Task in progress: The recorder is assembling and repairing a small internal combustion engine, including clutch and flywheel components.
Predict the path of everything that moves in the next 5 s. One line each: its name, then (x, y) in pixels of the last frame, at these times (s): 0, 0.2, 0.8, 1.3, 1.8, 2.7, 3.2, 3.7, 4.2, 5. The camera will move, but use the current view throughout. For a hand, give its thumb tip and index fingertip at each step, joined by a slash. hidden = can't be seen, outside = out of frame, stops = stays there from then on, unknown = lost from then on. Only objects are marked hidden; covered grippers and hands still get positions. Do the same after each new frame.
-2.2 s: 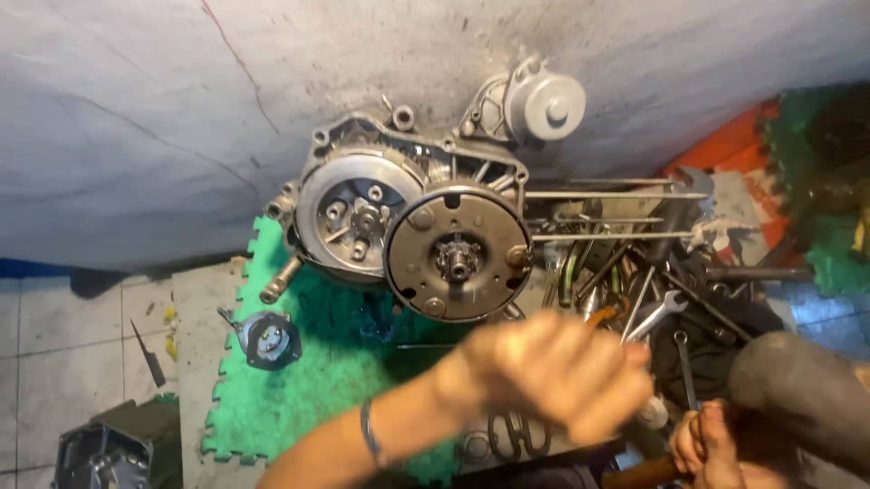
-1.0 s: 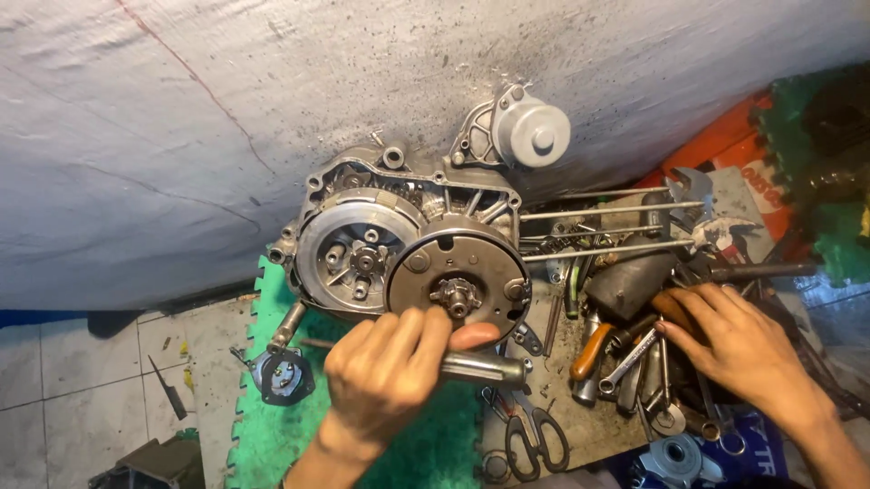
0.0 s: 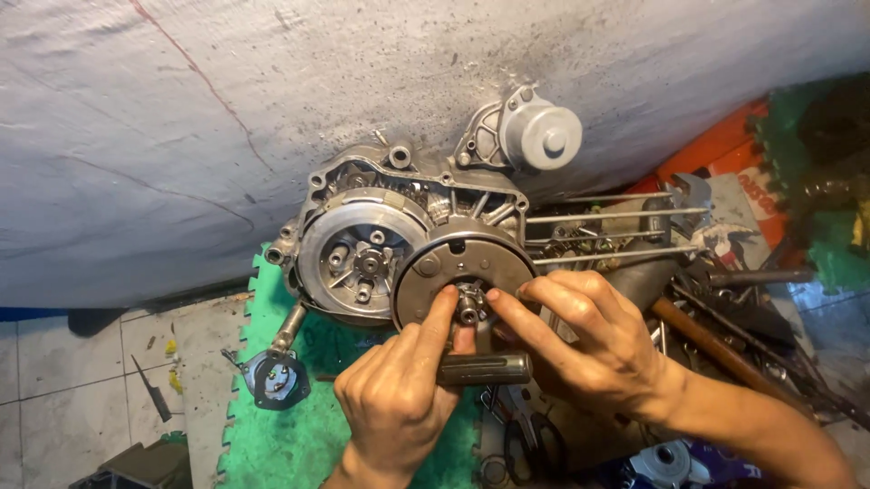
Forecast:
left hand: (464, 324)/(448, 283) (466, 323)/(445, 282) (449, 336)/(454, 277) (456, 321)/(443, 280) (457, 323)/(444, 287) (455, 321)/(446, 285) (465, 327)/(442, 288) stops
right hand: (518, 324)/(494, 292) (510, 325)/(485, 290) (519, 318)/(491, 285) (503, 313)/(474, 282) (489, 305)/(479, 280) (516, 316)/(490, 290) (503, 306)/(467, 275) (513, 314)/(486, 290) (523, 312)/(480, 274) (512, 315)/(475, 274)

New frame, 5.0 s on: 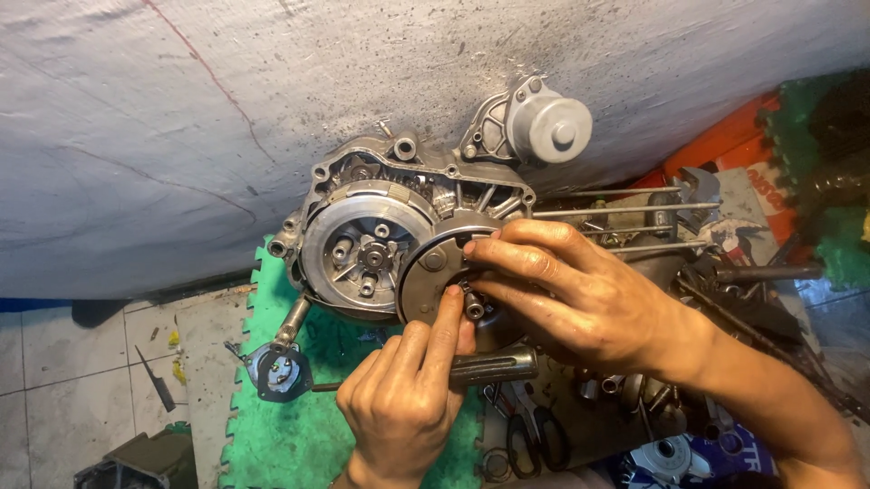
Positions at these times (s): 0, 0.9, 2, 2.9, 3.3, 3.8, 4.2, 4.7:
screwdriver with thick dark handle: (462, 369) (470, 357) (434, 394) (450, 410) (392, 414) (458, 399) (453, 421) (549, 395)
left hand: (468, 323)/(455, 282) (472, 322)/(458, 280) (457, 344)/(426, 311) (475, 353)/(451, 312) (411, 351)/(396, 328) (474, 340)/(458, 299) (467, 423)/(449, 397) (487, 413)/(489, 386)
right hand: (519, 314)/(482, 272) (600, 320)/(599, 304) (644, 308)/(651, 293) (505, 330)/(490, 292) (489, 308)/(486, 282) (504, 316)/(503, 286) (667, 329)/(670, 314) (573, 409)/(558, 367)

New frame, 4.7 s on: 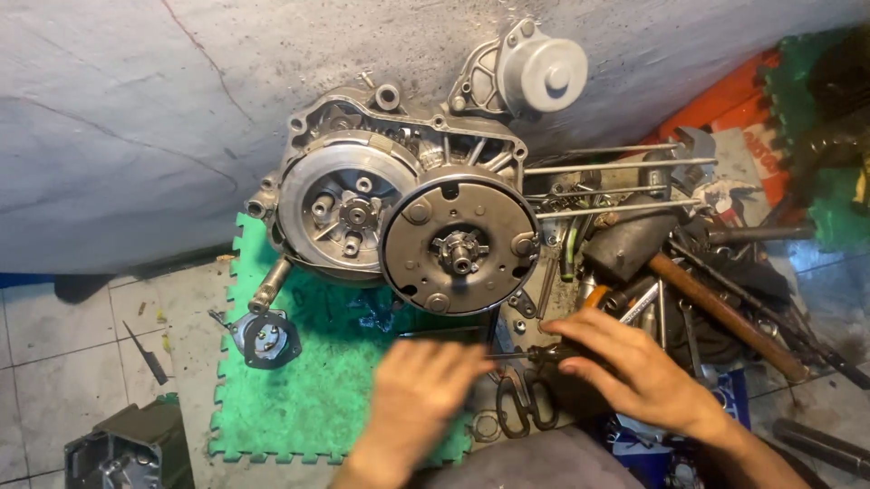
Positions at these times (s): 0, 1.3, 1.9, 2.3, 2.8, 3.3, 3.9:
rubber mallet with wooden handle: (672, 274) (672, 274) (672, 274) (672, 274) (672, 274) (697, 265) (692, 342)
screwdriver with thick dark handle: (537, 355) hidden (413, 344) (413, 344) (413, 344) (413, 344) hidden
thin steel chisel rod: hidden hidden (555, 348) (501, 340) (437, 377) (446, 364) (458, 347)
left hand: (475, 376)/(477, 350) (442, 352)/(442, 334) (518, 407)/(510, 373) (466, 381)/(457, 359) (386, 398)/(387, 375) (465, 371)/(455, 357) (615, 367)/(642, 302)
right hand: (561, 370)/(547, 329) (498, 368)/(477, 363) (605, 334)/(600, 318) (549, 329)/(546, 323) (477, 394)/(483, 387) (701, 291)/(729, 247) (642, 378)/(625, 333)

